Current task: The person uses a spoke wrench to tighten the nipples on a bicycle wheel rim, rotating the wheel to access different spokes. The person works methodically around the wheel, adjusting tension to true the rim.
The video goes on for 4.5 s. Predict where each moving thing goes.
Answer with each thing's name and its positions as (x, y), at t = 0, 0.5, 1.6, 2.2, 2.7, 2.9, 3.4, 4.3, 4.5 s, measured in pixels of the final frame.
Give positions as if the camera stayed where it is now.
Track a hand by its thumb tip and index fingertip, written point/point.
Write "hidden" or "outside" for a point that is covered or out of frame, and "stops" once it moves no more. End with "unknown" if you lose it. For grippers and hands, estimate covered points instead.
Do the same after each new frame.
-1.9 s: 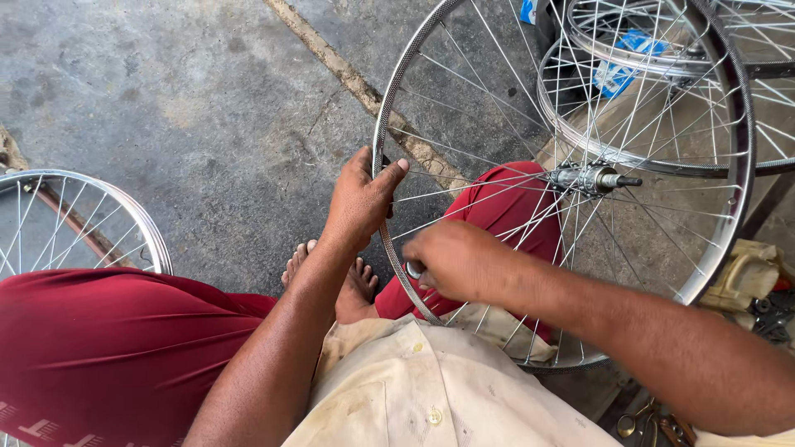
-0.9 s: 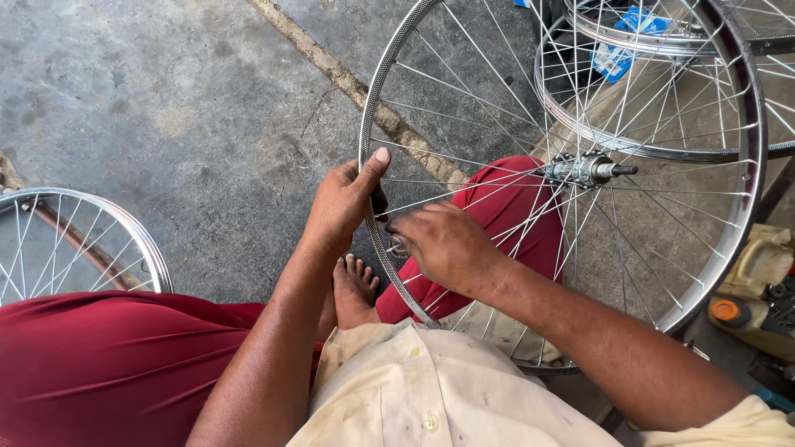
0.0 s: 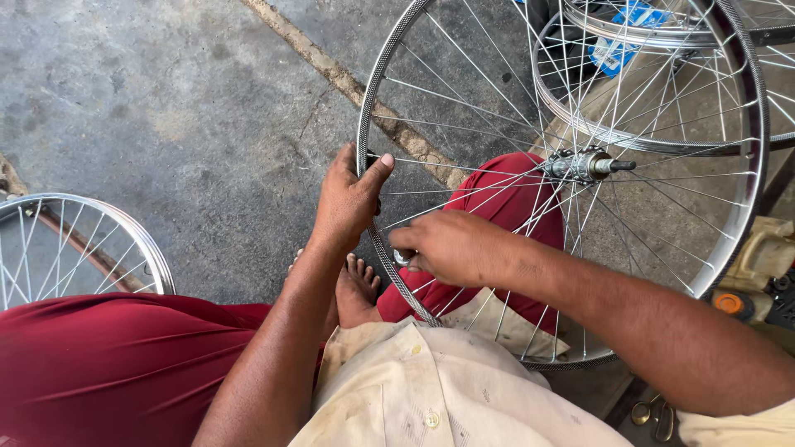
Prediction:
silver spoked bicycle wheel: (565, 166) (571, 162) (560, 167) (544, 170) stops
small round metal spoke wrench: (404, 256) (404, 256) (395, 226) (383, 253) stops
left hand: (392, 158)/(373, 166) (394, 155)/(375, 162) (369, 149)/(373, 176) (377, 155)/(363, 152) stops
right hand: (411, 271)/(407, 253) (409, 267)/(407, 244) (401, 228)/(398, 213) (391, 262)/(382, 236) (387, 276)/(379, 243) (386, 266)/(384, 227) (392, 254)/(388, 230) (395, 257)/(386, 232) (391, 278)/(392, 250)

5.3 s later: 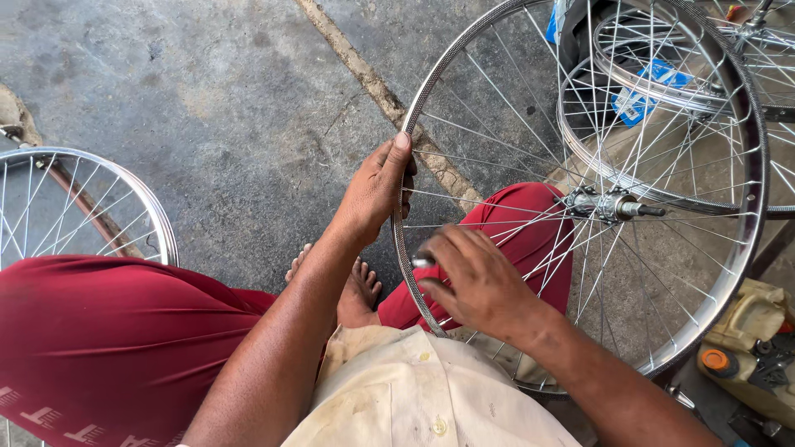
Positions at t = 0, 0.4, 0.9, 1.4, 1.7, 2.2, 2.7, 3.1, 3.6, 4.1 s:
silver spoked bicycle wheel: (588, 204) (587, 205) (588, 207) (588, 209) (587, 210) (607, 208) (611, 206) (613, 204) (619, 203) (625, 203)
small round metal spoke wrench: (424, 261) (423, 262) (426, 264) (426, 268) (442, 294) (447, 284) (452, 274) (453, 280) stops
left hand: (401, 137)/(412, 169) (405, 138)/(412, 170) (408, 140)/(411, 173) (414, 158)/(408, 178) (422, 171)/(406, 173) (442, 175)/(421, 181) (447, 175)/(423, 185) (450, 178)/(427, 183) (458, 175)/(434, 177) (459, 178)/(436, 183)
right hand: (428, 283)/(430, 256) (426, 273)/(424, 245) (428, 272)/(430, 246) (425, 288)/(424, 249) (450, 315)/(439, 285) (470, 279)/(463, 258) (458, 294)/(460, 272) (456, 300)/(455, 266) (461, 288)/(451, 259) (469, 289)/(469, 269)

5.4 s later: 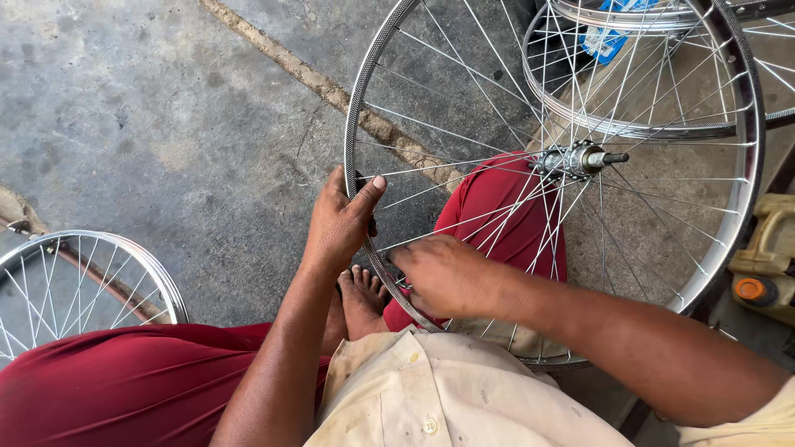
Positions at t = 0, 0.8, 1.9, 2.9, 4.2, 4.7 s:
silver spoked bicycle wheel: (559, 160) (556, 168) (556, 171) (550, 171) (525, 184) (519, 187)
small round metal spoke wrench: (404, 281) (403, 283) (406, 282) (398, 280) (396, 286) (392, 292)
left hand: (383, 178)/(367, 184) (381, 184)/(365, 190) (384, 186)/(368, 195) (381, 186)/(364, 191) (367, 189)/(352, 195) (364, 189)/(348, 192)
right hand: (411, 287)/(404, 262) (414, 280)/(401, 257) (417, 298)/(410, 278) (399, 288)/(410, 279) (406, 288)/(400, 270) (404, 304)/(390, 269)

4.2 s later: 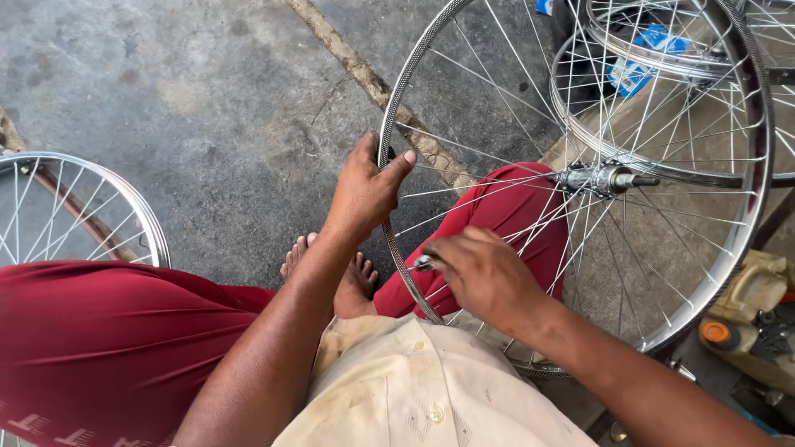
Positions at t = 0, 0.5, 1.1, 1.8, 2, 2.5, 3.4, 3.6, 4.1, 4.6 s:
silver spoked bicycle wheel: (581, 179) (579, 179) (580, 177) (591, 171) (593, 169) (608, 166) (600, 165) (592, 166) (584, 167) (599, 168)
right hand: (434, 266)/(431, 246) (425, 283)/(419, 243) (426, 294)/(423, 253) (429, 281)/(421, 243) (424, 275)/(430, 267) (427, 269)/(432, 254) (437, 261)/(428, 232) (429, 260)/(428, 248) (413, 266)/(417, 256) (435, 273)/(432, 241)

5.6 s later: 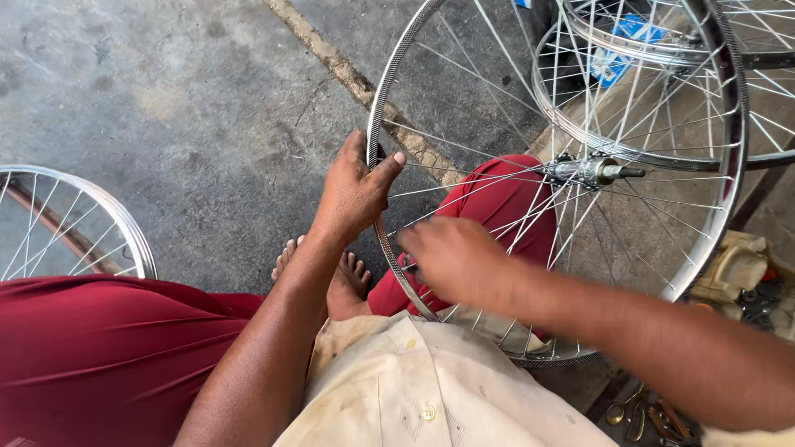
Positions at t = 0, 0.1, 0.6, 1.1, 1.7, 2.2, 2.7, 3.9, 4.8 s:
silver spoked bicycle wheel: (568, 170) (563, 167) (568, 174) (558, 175) (561, 174) (566, 173) (576, 170) (587, 164) (596, 148)
small round metal spoke wrench: (407, 262) (409, 262) (417, 261) (412, 263) (407, 265) (417, 265) (430, 269) hidden (526, 316)
left hand: (402, 156)/(379, 154) (400, 156)/(377, 153) (406, 156)/(383, 149) (399, 157)/(376, 159) (398, 157)/(373, 159) (403, 162)/(383, 161) (411, 164)/(389, 169) (414, 160)/(397, 165) (423, 181)/(410, 178)
right hand: (419, 276)/(413, 251) (410, 266)/(408, 256) (426, 274)/(429, 246) (409, 285)/(408, 276) (415, 279)/(409, 251) (424, 284)/(412, 253) (441, 293)/(441, 275) (429, 274)/(433, 264) (534, 334)/(538, 325)

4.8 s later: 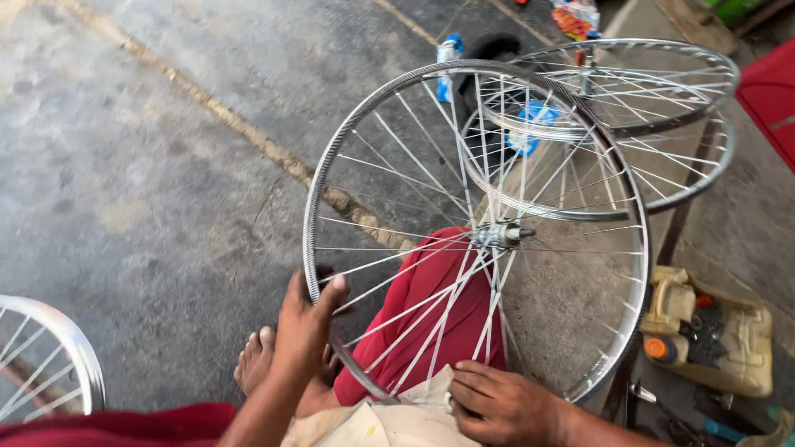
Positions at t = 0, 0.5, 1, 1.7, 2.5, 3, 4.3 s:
silver spoked bicycle wheel: (484, 235) (467, 228) (471, 245) (451, 241) (449, 243) (448, 240) (464, 234)
small round metal spoke wrench: (451, 401) (448, 394) (409, 372) (352, 340) (352, 342) hidden (374, 333)
left hand: (340, 282)/(333, 278) (335, 263)/(324, 266) (312, 233)/(309, 217) (304, 231)/(304, 209) (315, 240)/(297, 209) (310, 238)/(298, 212) (295, 225)/(316, 227)
right hand: (460, 420)/(463, 410) (455, 402)/(463, 398) (423, 408)/(412, 391) (357, 332)/(353, 322) (358, 358)/(354, 328) (332, 356)/(329, 341) (383, 337)/(378, 323)

